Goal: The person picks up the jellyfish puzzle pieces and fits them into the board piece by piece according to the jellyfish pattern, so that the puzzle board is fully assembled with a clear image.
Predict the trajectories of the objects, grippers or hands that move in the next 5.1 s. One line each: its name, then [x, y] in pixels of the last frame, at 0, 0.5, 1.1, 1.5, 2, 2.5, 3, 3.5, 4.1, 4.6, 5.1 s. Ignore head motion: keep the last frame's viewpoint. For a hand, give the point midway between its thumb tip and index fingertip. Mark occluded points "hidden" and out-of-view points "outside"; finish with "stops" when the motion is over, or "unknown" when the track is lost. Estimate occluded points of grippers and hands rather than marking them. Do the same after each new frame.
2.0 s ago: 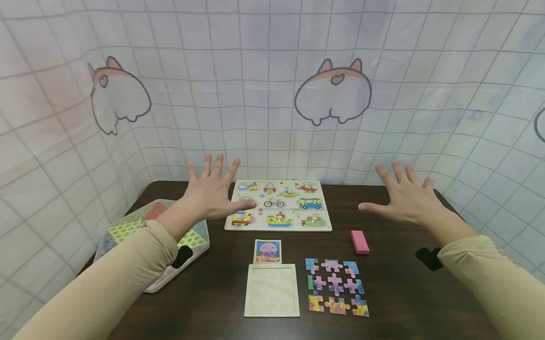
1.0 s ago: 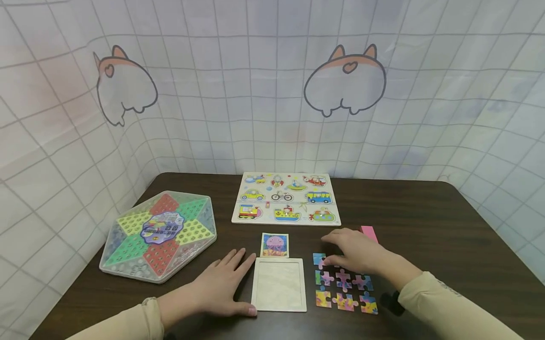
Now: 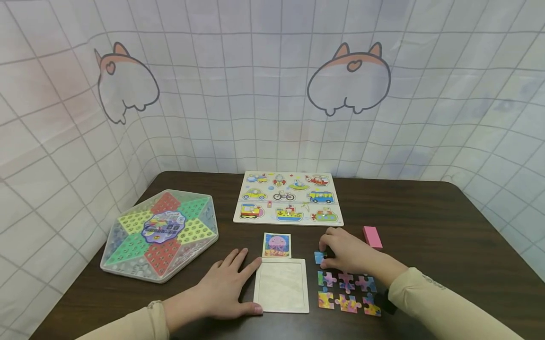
blue corner puzzle piece with pink tab: [320, 258] [313, 260] [281, 271] [268, 270] stops
right hand: [319, 257] [311, 254] [280, 265] [270, 263] [269, 263] [273, 266] [274, 273] [276, 272] [329, 242] [338, 258] [337, 259]

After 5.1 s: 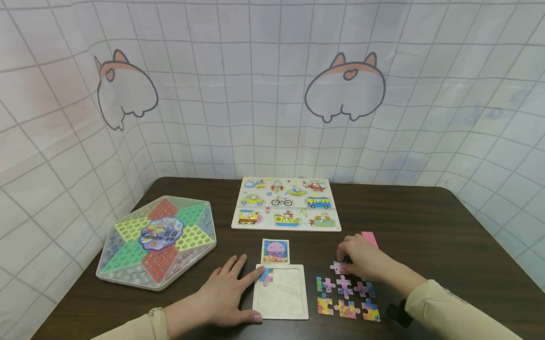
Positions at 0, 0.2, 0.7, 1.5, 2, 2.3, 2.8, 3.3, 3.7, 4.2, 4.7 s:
pink jellyfish face puzzle piece: [339, 267] [338, 265] [328, 259] [288, 271] [278, 274] stops
right hand: [336, 264] [334, 262] [323, 254] [291, 263] [281, 268] [281, 269] [282, 270] [283, 273] [287, 278] [288, 274] [333, 260]

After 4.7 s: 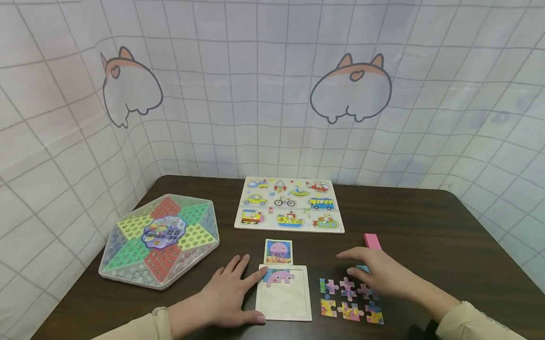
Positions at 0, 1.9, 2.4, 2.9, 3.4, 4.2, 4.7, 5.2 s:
blue and pink corner puzzle piece: [364, 270] [338, 261] [311, 266] [297, 276] stops
right hand: [337, 262] [335, 257] [308, 261] [297, 268] [296, 270] [296, 269] [294, 270] [299, 281]

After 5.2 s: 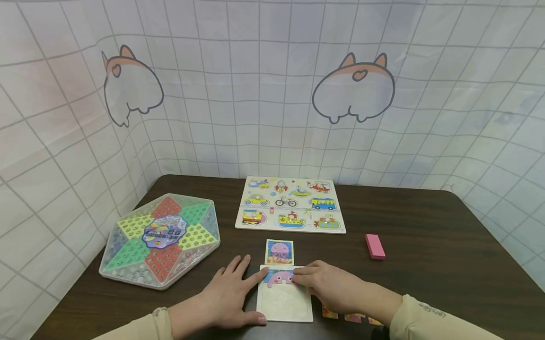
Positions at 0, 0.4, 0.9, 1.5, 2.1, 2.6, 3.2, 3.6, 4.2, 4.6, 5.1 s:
green and pink edge puzzle piece: [329, 289] [329, 289] [329, 289] [329, 289] [329, 289] [328, 287] [327, 282] [322, 275] [289, 280] [274, 288] [269, 289]
right hand: [300, 282] [304, 286] [304, 286] [301, 287] [319, 272] [326, 283] [325, 279] [319, 267] [290, 271] [276, 280] [272, 282]

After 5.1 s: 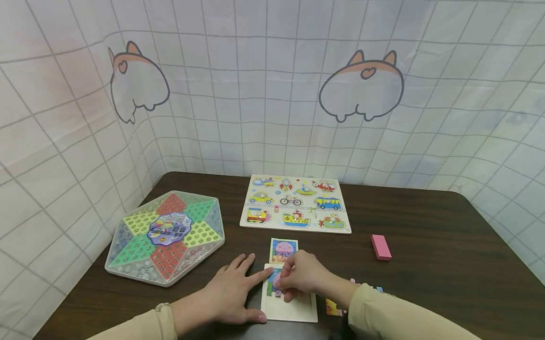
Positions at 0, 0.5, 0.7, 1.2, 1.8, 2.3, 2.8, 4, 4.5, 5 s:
right hand: [277, 281] [279, 281] [279, 282] [280, 281] [283, 297] [277, 302] [276, 302] [317, 273] [349, 280] [346, 285]

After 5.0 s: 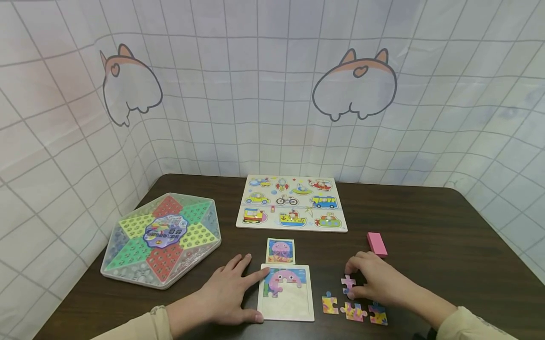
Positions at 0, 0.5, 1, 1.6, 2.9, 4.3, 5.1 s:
pink and purple tentacle puzzle piece: [348, 284] [340, 272] [325, 265] [292, 286] [284, 291] stops
right hand: [342, 283] [334, 267] [319, 260] [291, 277] [286, 282] [289, 281] [353, 268]

